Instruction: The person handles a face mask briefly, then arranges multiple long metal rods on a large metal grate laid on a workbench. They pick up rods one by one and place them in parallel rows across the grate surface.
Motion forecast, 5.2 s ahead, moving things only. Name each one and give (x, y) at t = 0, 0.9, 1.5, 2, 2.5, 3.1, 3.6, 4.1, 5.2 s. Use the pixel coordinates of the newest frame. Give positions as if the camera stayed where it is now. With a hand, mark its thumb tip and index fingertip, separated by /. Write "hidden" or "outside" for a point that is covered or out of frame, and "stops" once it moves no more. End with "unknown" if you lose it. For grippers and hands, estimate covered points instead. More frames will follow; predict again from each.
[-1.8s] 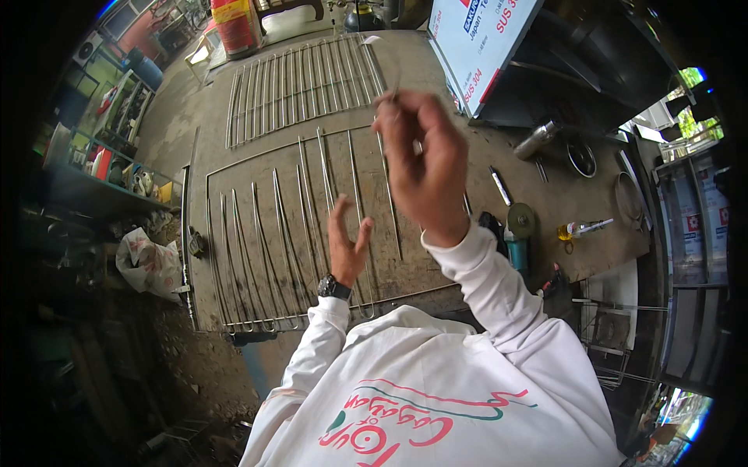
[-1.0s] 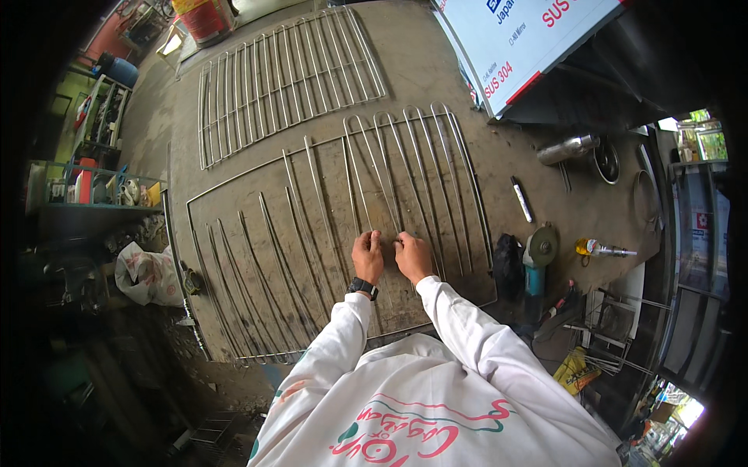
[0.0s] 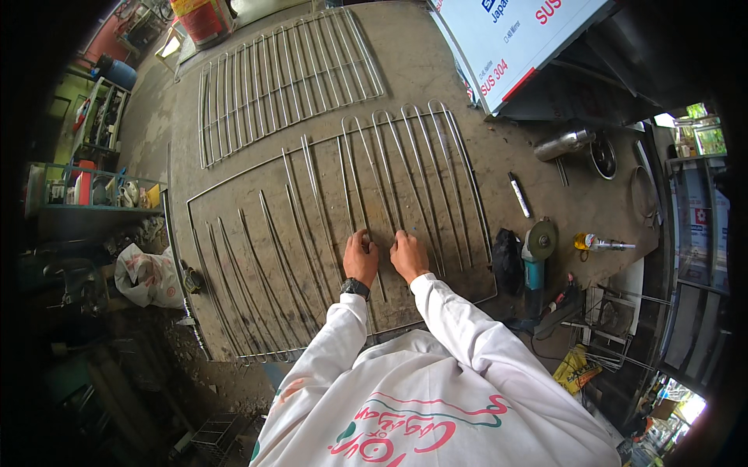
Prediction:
U-shaped steel rod: (334, 224) (334, 224) (334, 224) (334, 224) (334, 224) (351, 238) (311, 265) (335, 183) (349, 213)
left hand: (372, 244)/(365, 230) (370, 246)/(365, 233) (373, 247)/(366, 232) (371, 245)/(367, 229) (369, 248)/(363, 236) (326, 321)/(325, 310) (344, 305)/(295, 296) (346, 252)/(358, 250) (346, 262)/(340, 251)
right hand: (396, 244)/(399, 239) (395, 247)/(399, 242) (397, 245)/(401, 242) (399, 246)/(402, 242) (401, 251)/(405, 249) (383, 324)/(375, 324) (304, 397)/(295, 393) (367, 254)/(380, 255) (372, 267)/(378, 261)

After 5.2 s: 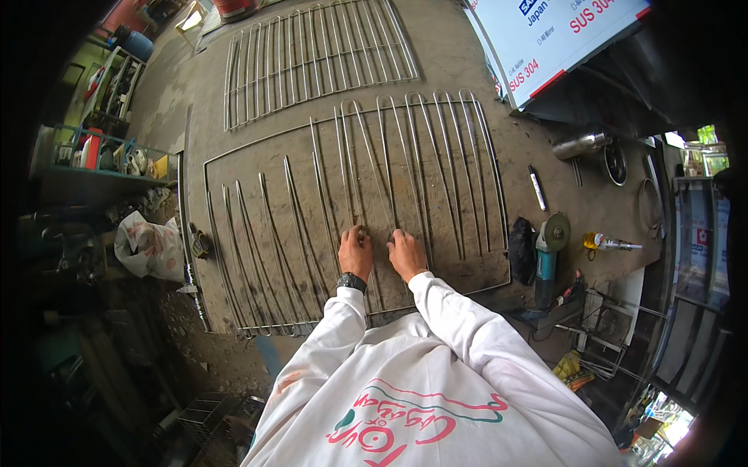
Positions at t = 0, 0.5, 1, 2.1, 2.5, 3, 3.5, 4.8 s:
U-shaped steel rod: (337, 208) (337, 208) (337, 208) (337, 208) (346, 216) (364, 282) (334, 168) (354, 200)
left hand: (364, 237)/(359, 226) (366, 239)/(360, 226) (365, 239)/(360, 227) (327, 272)/(323, 264) (323, 310)/(319, 302) (306, 307)/(297, 297) (329, 301)/(346, 290) (347, 246)/(341, 236)
right hand: (389, 244)/(396, 239) (390, 248)/(397, 245) (394, 246)/(398, 241) (426, 253)/(426, 248) (375, 325)/(367, 321) (346, 360)/(339, 357) unknown

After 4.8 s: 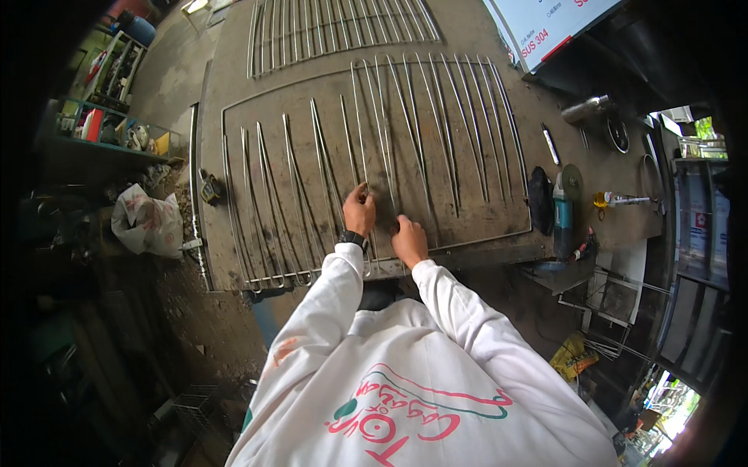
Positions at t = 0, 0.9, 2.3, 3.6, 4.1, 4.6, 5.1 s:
U-shaped steel rod: (374, 152) (371, 153) (364, 156) (362, 154) (359, 155) stops
left hand: (369, 192)/(362, 184) (369, 204)/(362, 189) (367, 210)/(358, 196) (362, 209)/(358, 197) (362, 209)/(355, 197) (385, 211)/(377, 198) (407, 145)/(397, 130)
right hand: (395, 228)/(397, 224) (396, 228)/(397, 222) (431, 238)/(436, 239) (428, 237)/(433, 238) (449, 200)/(454, 197) (446, 174)/(450, 173) (430, 126)/(432, 119)

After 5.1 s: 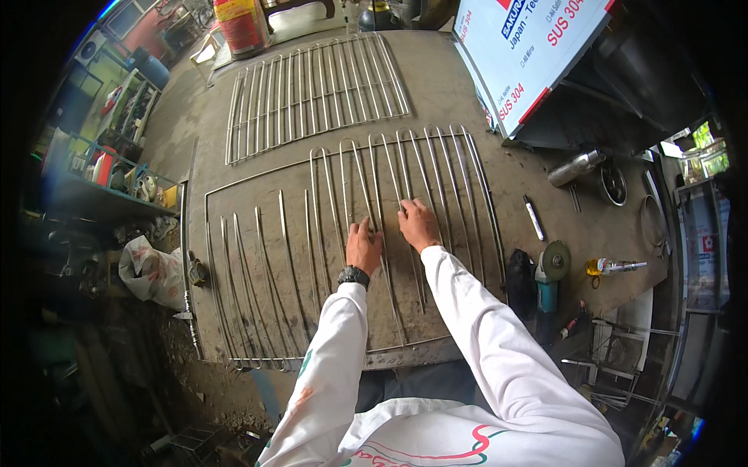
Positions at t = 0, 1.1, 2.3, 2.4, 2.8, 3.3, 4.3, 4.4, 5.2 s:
left hand: (377, 234)/(368, 218) (379, 233)/(368, 219) (341, 203)/(333, 186) (341, 204)/(333, 187) (338, 204)/(330, 188) (334, 205)/(326, 189) (329, 208)/(322, 191) (329, 208)/(322, 192) (324, 202)/(313, 188)
right hand: (401, 212)/(403, 204) (406, 224)/(408, 214) (348, 199)/(352, 194) (347, 200)/(351, 194) (344, 201)/(348, 197) (404, 197)/(407, 192) (439, 198)/(448, 192) (443, 199)/(453, 192) (434, 246)/(440, 237)

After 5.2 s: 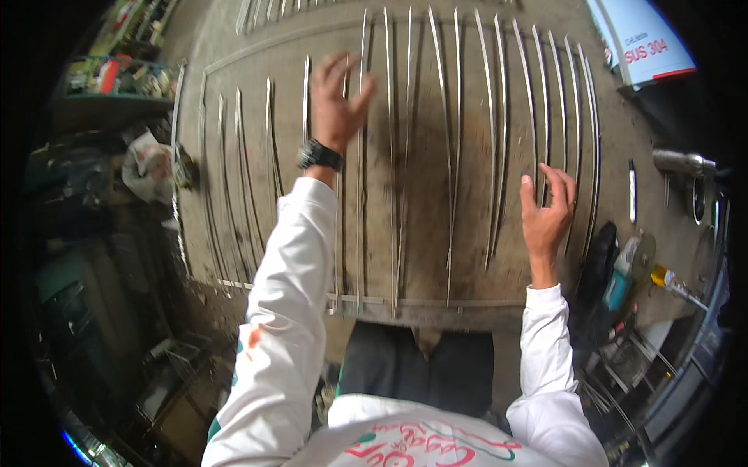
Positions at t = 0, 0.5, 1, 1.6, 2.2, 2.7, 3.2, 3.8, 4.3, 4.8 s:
U-shaped steel rod: (327, 175) (339, 193) (280, 344) (277, 112) (352, 117) (348, 128) (349, 129) (359, 136) stops
U-shaped steel rod: (289, 169) (289, 169) (289, 169) (289, 169) (289, 169) (289, 169) (289, 169) (293, 196) (189, 404) (190, 144)
left hand: (374, 80)/(359, 59) (252, 261)/(249, 250) (272, 319)/(255, 301) (279, 287)/(316, 290) (329, 154)/(325, 140) (328, 180)/(323, 158) (330, 188)/(322, 160) (249, 220)/(246, 205) (247, 276)/(207, 246) (218, 255)/(247, 268)
right hand: (527, 183)/(538, 173) (344, 324)/(341, 310) (243, 397)/(220, 409) (304, 282)/(307, 261) (359, 195)/(366, 187) (353, 204)/(362, 194) (354, 210)/(364, 194) (310, 311)/(308, 305) (201, 393)/(185, 397) (226, 249)/(240, 246)

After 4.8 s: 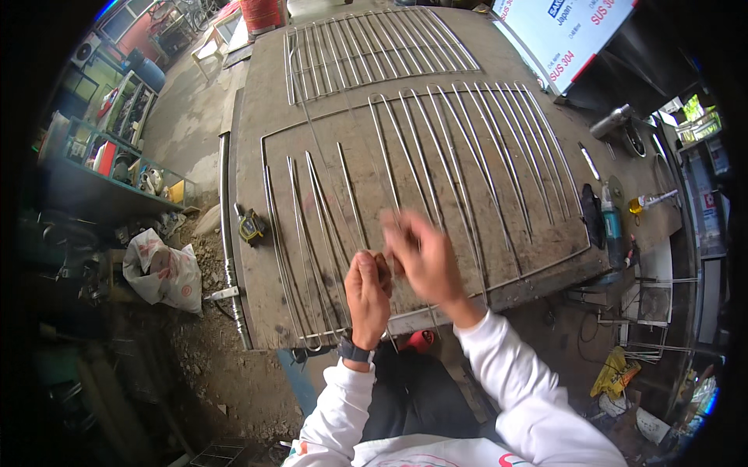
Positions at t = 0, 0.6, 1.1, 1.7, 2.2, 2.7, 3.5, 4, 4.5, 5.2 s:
U-shaped steel rod: (341, 152) (376, 172) (374, 179) (371, 181) (379, 182) stops
U-shaped steel rod: (342, 239) (342, 239) (342, 239) (342, 239) (342, 239) (342, 239) (361, 95) (336, 157) (349, 187) (346, 190)
left hand: (360, 253)/(383, 267) (365, 189)/(358, 181) (363, 207)/(355, 188) (362, 208)/(354, 191) (349, 232)/(340, 218) (315, 307)/(312, 299) (322, 252)/(282, 233) (322, 219)/(336, 213) (335, 209)/(326, 200) (330, 226)/(323, 208)
right hand: (388, 231)/(389, 236) (398, 226)/(402, 218) (394, 226)/(398, 216) (394, 224)/(396, 211) (398, 231)/(400, 222) (382, 337)/(371, 328) (302, 94)/(300, 50) (366, 260)/(366, 253) (366, 247)/(370, 235) (363, 245)/(365, 230)

